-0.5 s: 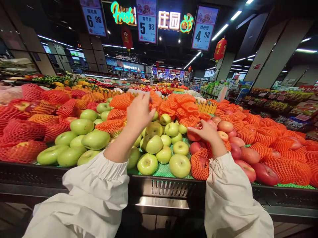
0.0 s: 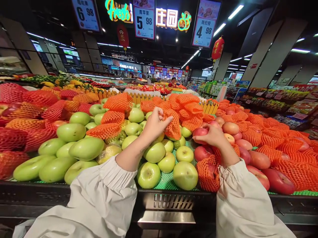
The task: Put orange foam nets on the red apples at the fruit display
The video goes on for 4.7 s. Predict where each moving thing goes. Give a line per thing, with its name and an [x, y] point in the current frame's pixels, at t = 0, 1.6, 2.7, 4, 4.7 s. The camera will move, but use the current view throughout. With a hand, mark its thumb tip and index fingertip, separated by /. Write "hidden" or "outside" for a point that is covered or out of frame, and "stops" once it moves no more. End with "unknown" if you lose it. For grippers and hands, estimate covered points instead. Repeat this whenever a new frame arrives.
red apple: [200, 135] [186, 134] [183, 132] [191, 124] [195, 125]
orange foam net: [172, 124] [188, 119] [192, 123] [191, 123] [194, 122]
left hand: [171, 119]/[163, 117] [185, 148]/[187, 125] [183, 144]/[184, 122] [176, 128]/[177, 128] [177, 134]/[176, 137]
right hand: [194, 135]/[202, 128] [192, 125]/[199, 128] [193, 129]/[196, 126] [185, 137]/[191, 118] [190, 130]/[197, 117]

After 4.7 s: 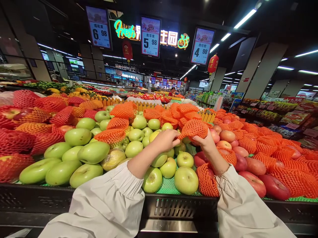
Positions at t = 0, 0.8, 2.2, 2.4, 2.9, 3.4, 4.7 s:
red apple: [194, 132] [187, 137] [195, 141] [190, 147] [193, 146] [192, 147] [191, 149]
orange foam net: [194, 129] [186, 139] [194, 141] [190, 147] [192, 145] [192, 146] [197, 153]
red apple: [214, 136] [214, 136] [214, 136] [214, 136] [214, 136] [211, 135] [184, 136]
left hand: [178, 140]/[177, 143] [189, 157]/[186, 122] [185, 149]/[185, 127] [184, 151]/[186, 132] [184, 157]/[189, 145] [184, 157]/[188, 146] [183, 145]/[186, 124]
right hand: [191, 136]/[197, 125] [183, 154]/[189, 125] [193, 147]/[194, 134] [187, 152]/[187, 139] [192, 149]/[194, 135] [204, 137]/[215, 132] [182, 145]/[187, 123]

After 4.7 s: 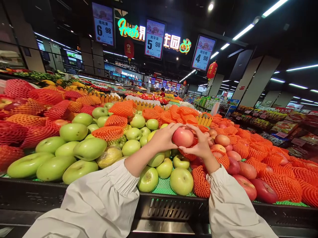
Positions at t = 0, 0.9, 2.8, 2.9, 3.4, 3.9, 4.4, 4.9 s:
red apple: [183, 138] [178, 126] [187, 139] [187, 142] [186, 139] [185, 139] [186, 140] [183, 132]
orange foam net: [189, 116] [203, 123] [201, 130] [200, 131] [198, 127] [192, 120] [193, 122] [193, 123]
left hand: [181, 147]/[185, 126] [181, 136]/[175, 118] [187, 155]/[192, 124] [187, 158]/[194, 128] [187, 154]/[188, 125] [188, 154]/[187, 126] [188, 156]/[188, 126] [188, 147]/[181, 120]
right hand: [180, 146]/[186, 125] [217, 126]/[216, 127] [202, 136]/[201, 129] [200, 137]/[201, 133] [212, 129]/[207, 130] [194, 130]/[193, 131] [196, 129]/[194, 132] [202, 128]/[200, 129]

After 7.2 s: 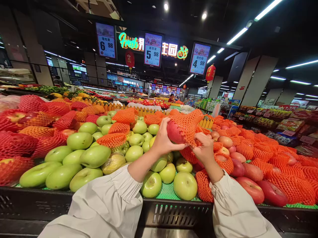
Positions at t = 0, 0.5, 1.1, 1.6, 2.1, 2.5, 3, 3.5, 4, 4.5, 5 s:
red apple: [177, 131] [177, 130] [183, 135] [188, 137] [185, 142] [185, 141] [190, 137] [188, 136] [187, 137] [185, 136] [184, 137]
orange foam net: [188, 126] [190, 127] [192, 134] [195, 137] [193, 139] [193, 136] [199, 135] [193, 132] [190, 130] [186, 131] [185, 133]
left hand: [187, 145]/[173, 120] [186, 141]/[172, 121] [189, 149]/[180, 123] [181, 130]/[180, 125] [177, 127]/[179, 131] [177, 126]/[175, 131] [176, 132]/[176, 137] [174, 128]/[178, 126] [190, 151]/[179, 125] [182, 146]/[184, 124] [181, 147]/[183, 126]
right hand: [190, 141]/[195, 146] [187, 141]/[193, 144] [180, 146]/[197, 129] [185, 145]/[202, 130] [185, 151]/[200, 128] [187, 147]/[198, 128] [190, 144]/[206, 128] [187, 143]/[197, 124] [186, 145]/[196, 126] [192, 137]/[195, 131] [197, 137]/[195, 136]

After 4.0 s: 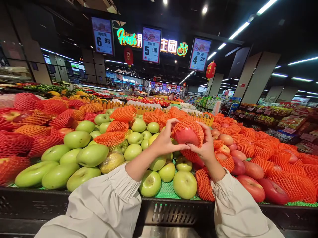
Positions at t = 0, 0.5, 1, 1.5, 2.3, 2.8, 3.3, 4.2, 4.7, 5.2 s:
red apple: [187, 136] [185, 134] [183, 135] [177, 126] [187, 138] [190, 136] [189, 139] [194, 134] stops
orange foam net: [190, 128] [186, 129] [184, 131] [178, 123] [188, 135] [191, 134] [189, 137] [194, 131] stops
left hand: [189, 149]/[178, 123] [181, 145]/[183, 122] [181, 145]/[183, 124] [178, 136]/[171, 116] [179, 136]/[180, 126] [171, 134]/[180, 128] [173, 132]/[178, 122] [179, 142]/[178, 143] [188, 145]/[177, 146] [188, 142]/[183, 143]
right hand: [186, 143]/[196, 123] [191, 135]/[195, 129] [197, 135]/[195, 134] [187, 140]/[188, 133] [181, 150]/[193, 128] [185, 147]/[199, 129] [181, 148]/[193, 127] [195, 142]/[202, 126] [198, 131]/[198, 126] [189, 138]/[205, 124]

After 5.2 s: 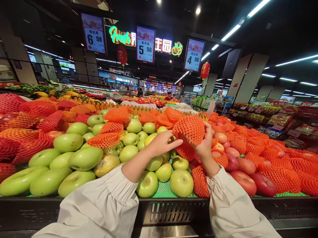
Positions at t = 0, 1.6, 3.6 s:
red apple: [190, 131] [210, 124] hidden
orange foam net: [190, 130] [210, 123] hidden
left hand: [184, 141]/[179, 142] [181, 141]/[181, 139] [178, 151]/[178, 151]
right hand: [185, 137]/[200, 123] [205, 124]/[222, 121] [197, 99]/[202, 98]

